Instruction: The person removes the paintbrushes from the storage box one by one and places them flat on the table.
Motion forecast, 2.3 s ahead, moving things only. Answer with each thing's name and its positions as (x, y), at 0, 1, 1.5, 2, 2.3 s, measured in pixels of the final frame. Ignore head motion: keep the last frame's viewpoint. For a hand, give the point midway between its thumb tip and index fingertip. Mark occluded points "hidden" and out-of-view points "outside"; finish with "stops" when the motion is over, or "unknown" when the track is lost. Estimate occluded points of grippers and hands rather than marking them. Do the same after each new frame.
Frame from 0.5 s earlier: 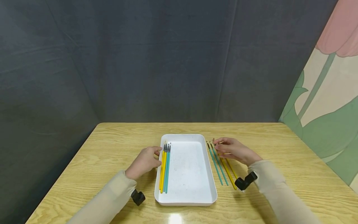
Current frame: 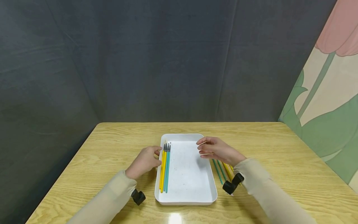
right hand: (202, 146) (175, 159) stops

